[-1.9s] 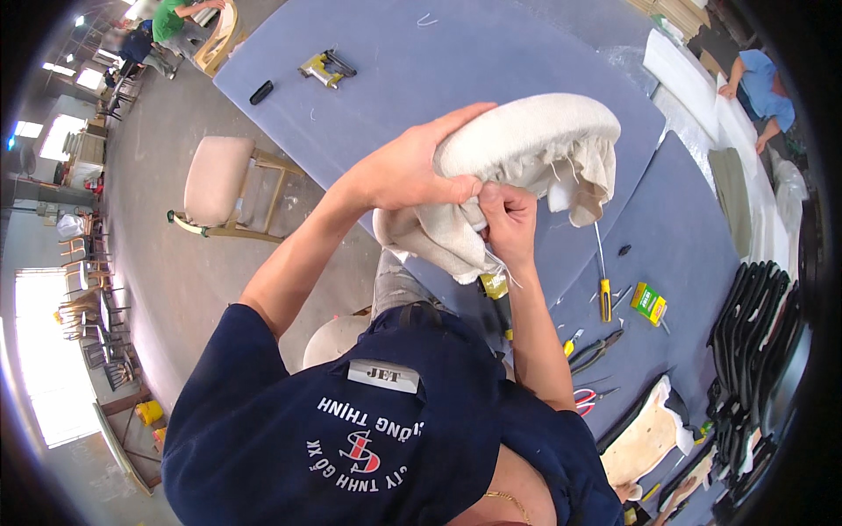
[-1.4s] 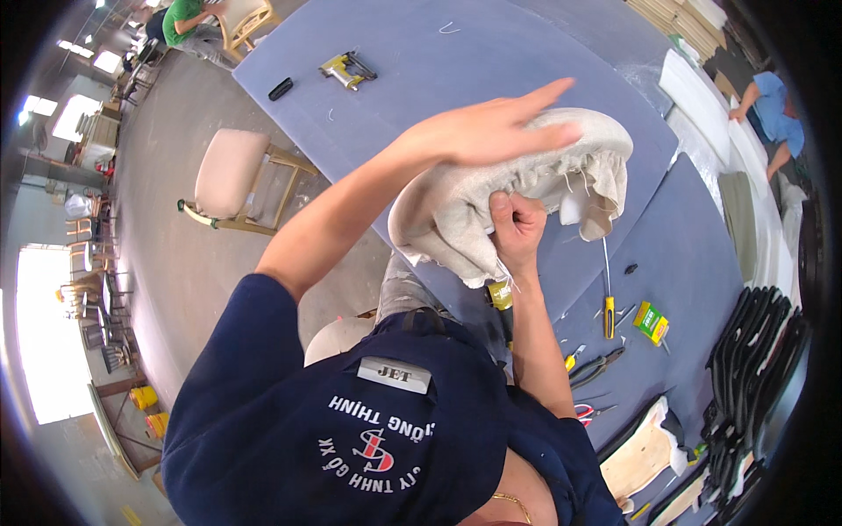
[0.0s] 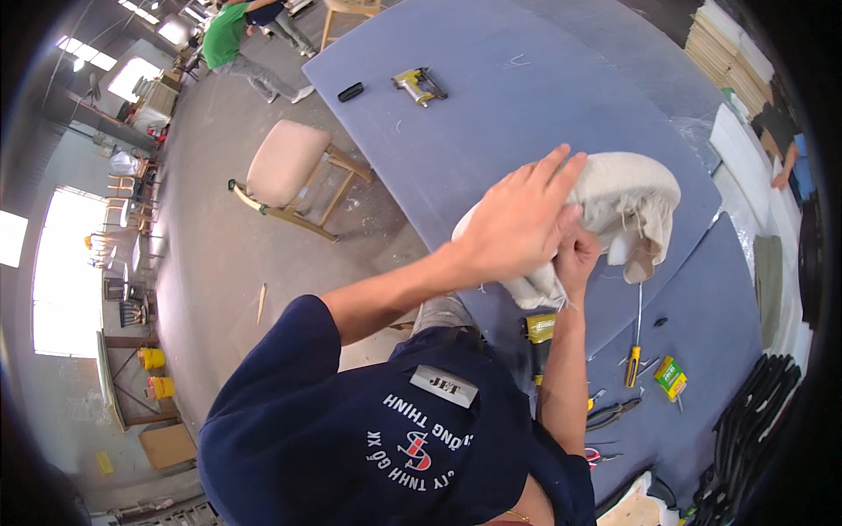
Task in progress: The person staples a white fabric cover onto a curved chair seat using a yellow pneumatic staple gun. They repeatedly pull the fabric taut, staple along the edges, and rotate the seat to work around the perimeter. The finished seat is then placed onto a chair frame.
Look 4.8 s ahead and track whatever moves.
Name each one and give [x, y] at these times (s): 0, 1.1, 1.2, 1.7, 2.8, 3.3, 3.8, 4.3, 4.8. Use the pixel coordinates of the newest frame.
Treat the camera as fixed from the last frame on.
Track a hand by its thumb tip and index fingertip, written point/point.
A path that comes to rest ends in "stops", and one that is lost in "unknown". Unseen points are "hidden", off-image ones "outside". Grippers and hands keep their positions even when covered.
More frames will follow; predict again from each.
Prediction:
white fabric-covered chair seat: [579, 217] [587, 242] [577, 229] [602, 244] [599, 254] [599, 252] [598, 260] [585, 289] [575, 227]
yellow pneumatic staple gun: [539, 337] [559, 336] [594, 322] [579, 332] [576, 365] [575, 355] [596, 353] [572, 323] [560, 329]
left hand: [578, 215]/[575, 151] [574, 234]/[567, 172] [559, 224]/[547, 161] [555, 241]/[559, 178] [549, 263]/[570, 196] [544, 262]/[567, 195] [551, 288]/[566, 201] [511, 318]/[532, 249] [501, 248]/[496, 187]
right hand: [559, 220]/[552, 245] [552, 350]/[573, 319] [568, 339]/[599, 308] [550, 328]/[588, 270] [548, 350]/[591, 303] [545, 347]/[585, 295] [569, 346]/[601, 296] [553, 337]/[575, 317] [513, 262]/[510, 271]

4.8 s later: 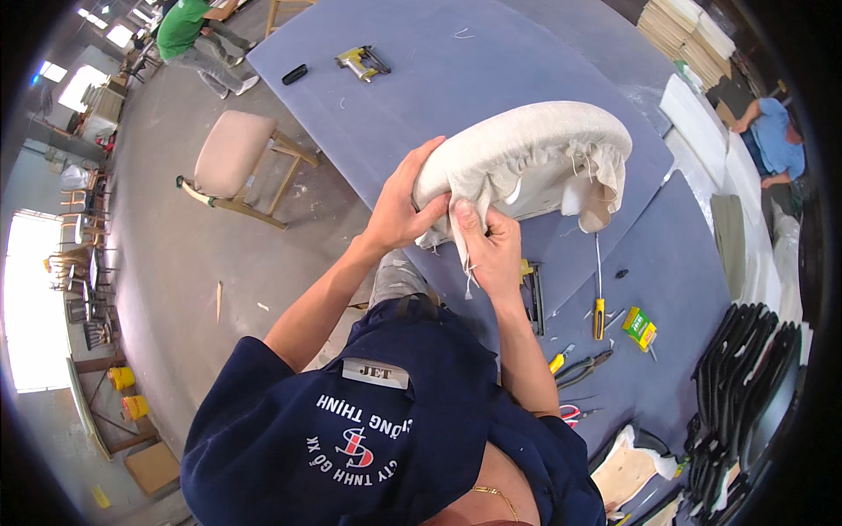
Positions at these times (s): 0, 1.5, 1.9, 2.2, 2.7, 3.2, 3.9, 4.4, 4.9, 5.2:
white fabric-covered chair seat: [524, 171] [509, 138] [516, 152] [516, 151] [519, 162] [535, 168] [526, 177] [530, 175] [541, 179] [537, 208]
yellow pneumatic staple gun: [531, 287] [531, 287] [531, 287] [508, 277] [549, 258] [492, 251] [515, 265] [519, 260] [482, 285] [534, 304]
left hand: [450, 198]/[440, 138] [482, 119]/[455, 74] [481, 163]/[462, 110] [482, 161]/[462, 113] [479, 165]/[457, 115] [484, 184]/[466, 127] [462, 209]/[475, 139] [480, 201]/[478, 138] [463, 212]/[476, 148] [466, 254]/[462, 176]
right hand: [463, 209]/[461, 221] [466, 160]/[479, 180] [480, 183]/[486, 199] [510, 277]/[524, 261] [524, 275]/[555, 239] [460, 273]/[498, 197] [493, 265]/[520, 209] [495, 266]/[522, 211] [474, 287]/[498, 227] [511, 315]/[522, 280]

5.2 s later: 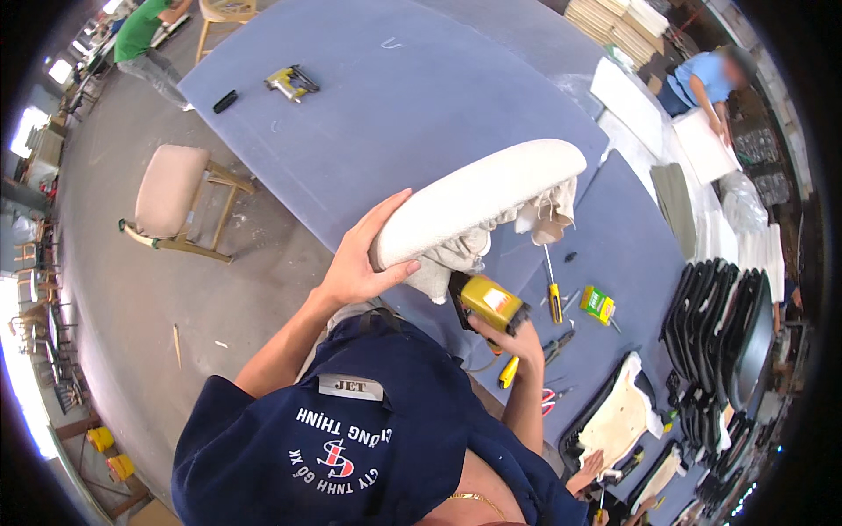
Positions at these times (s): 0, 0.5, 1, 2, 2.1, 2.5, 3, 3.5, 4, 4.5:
white fabric-covered chair seat: [480, 213] [482, 188] [477, 152] [362, 140] [359, 141] [368, 141] [401, 151] [392, 147] [393, 149] [431, 165]
yellow pneumatic staple gun: [489, 304] [462, 301] [480, 287] [480, 287] [480, 287] [480, 287] [480, 287] [480, 287] [480, 287] [498, 278]
left hand: [416, 267]/[403, 191] [404, 229]/[400, 161] [471, 117]/[477, 61] [383, 56]/[365, 47] [344, 62]/[341, 58] [375, 51]/[359, 54] [450, 41]/[451, 76] [407, 104]/[382, 51] [413, 104]/[386, 53] [443, 127]/[445, 60]
right hand: [468, 317]/[474, 282] [459, 297]/[456, 250] [513, 132]/[497, 140] [364, 146]/[361, 139] [371, 140]/[366, 136] [396, 125]/[385, 130] [391, 166]/[393, 142] [418, 131]/[404, 125] [438, 238]/[443, 244] [481, 299]/[503, 269]

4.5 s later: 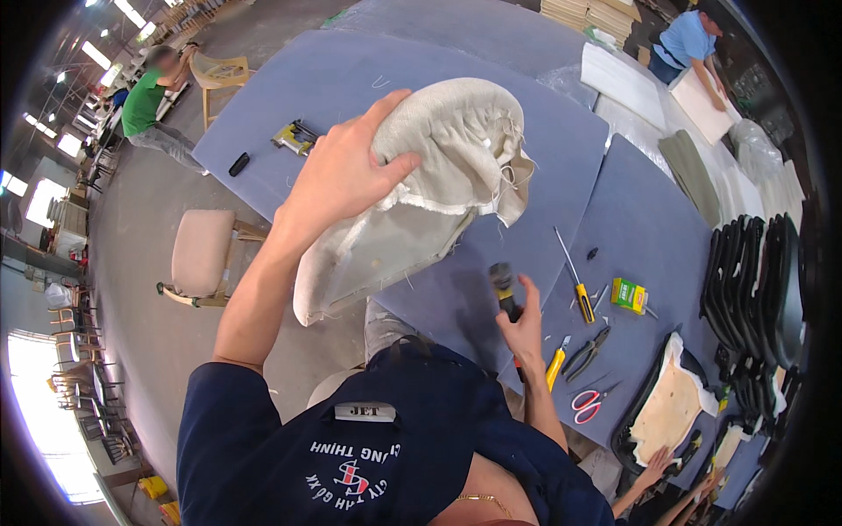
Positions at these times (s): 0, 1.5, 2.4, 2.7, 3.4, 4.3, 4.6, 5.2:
white fabric-covered chair seat: [414, 197] [401, 212] [415, 217] [420, 219] [422, 216] [420, 243] [437, 249] [418, 225]
yellow pneumatic staple gun: [504, 289] [489, 239] [518, 245] [487, 248] [480, 250] [508, 306] stops
left hand: [416, 161]/[405, 98] [413, 168]/[413, 113] [417, 176]/[399, 119] [415, 186]/[411, 121] [421, 192]/[412, 122] [438, 224]/[457, 160] [445, 246]/[476, 168] [495, 158]/[483, 150]
right hand: [505, 312]/[521, 280] [470, 256]/[478, 232] [472, 279]/[500, 232] [464, 259]/[473, 229] [460, 262]/[465, 235] [453, 286]/[445, 269] [493, 213]/[465, 247] [468, 183]/[450, 221]

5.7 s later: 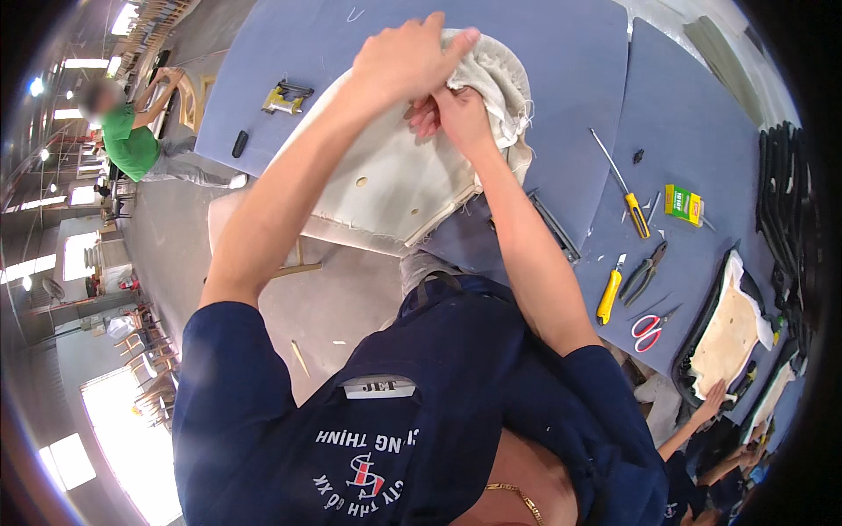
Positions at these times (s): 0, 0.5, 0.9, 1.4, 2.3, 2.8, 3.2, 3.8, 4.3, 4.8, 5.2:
white fabric-covered chair seat: [401, 151] [415, 163] [432, 165] [429, 177] [406, 167] [424, 166] [429, 171] [426, 165] [423, 173] stops
yellow pneumatic staple gun: [550, 226] [550, 226] [520, 226] [558, 210] [532, 154] [552, 173] [530, 166] [510, 188] [567, 214] [577, 172] [568, 179]
left hand: [475, 35]/[438, 39] [469, 80]/[439, 72] [464, 105]/[444, 51] [467, 105]/[492, 62] [443, 73]/[434, 64] [459, 114]/[447, 40] [446, 123]/[450, 35] [509, 81]/[475, 92] [493, 113]/[479, 72] [475, 122]/[490, 77] [486, 132]/[488, 72]
right hand: [429, 70]/[419, 109] [452, 117]/[435, 160] [512, 242]/[513, 223] [554, 241]/[572, 207] [498, 170]/[503, 149] [504, 188]/[511, 166] [488, 193]/[496, 161] [473, 207]/[490, 153] [517, 235]/[526, 198] [525, 189]/[526, 162] [519, 210]/[523, 172]

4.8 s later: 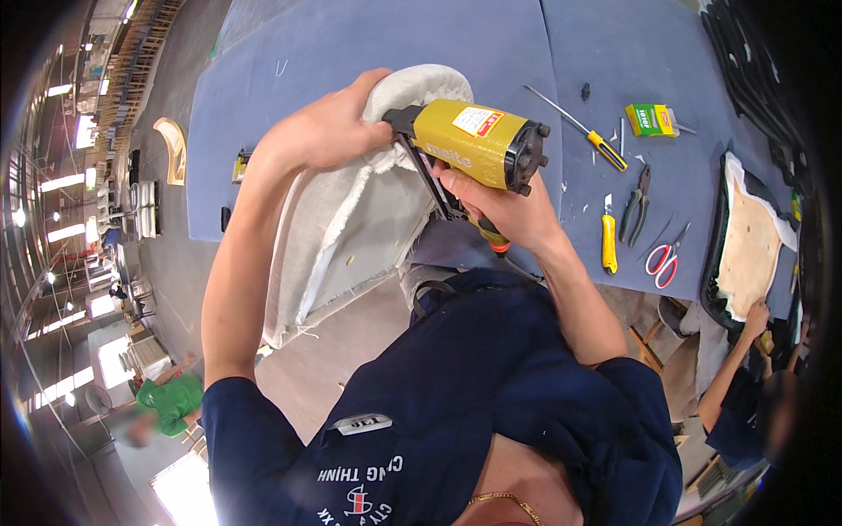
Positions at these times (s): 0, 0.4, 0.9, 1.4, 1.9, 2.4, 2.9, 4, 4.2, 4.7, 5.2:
white fabric-covered chair seat: [362, 197] [359, 200] [354, 202] [373, 199] [374, 203] [376, 204] [354, 213] [364, 194] [365, 191] [353, 216] [357, 214]
yellow pneumatic staple gun: [471, 142] [468, 150] [422, 229] [431, 230] [498, 198] [467, 176] [451, 184] [488, 181] [442, 187] [481, 190] [427, 222]
left hand: [382, 133]/[388, 83] [391, 139]/[384, 79] [334, 110]/[355, 113] [363, 126]/[339, 101] [379, 132]/[345, 88] [367, 155]/[350, 76] [377, 164]/[347, 83] [364, 157]/[342, 101] [351, 170]/[334, 102] [364, 177]/[346, 112] [334, 164]/[329, 126]
right hand: [442, 178]/[438, 151] [449, 199]/[444, 161] [425, 259]/[404, 184] [424, 261]/[408, 186] [459, 234]/[461, 197] [437, 229]/[437, 186] [437, 222]/[430, 153] [448, 228]/[447, 166] [428, 232]/[416, 158] [455, 231]/[448, 195] [418, 242]/[398, 188]

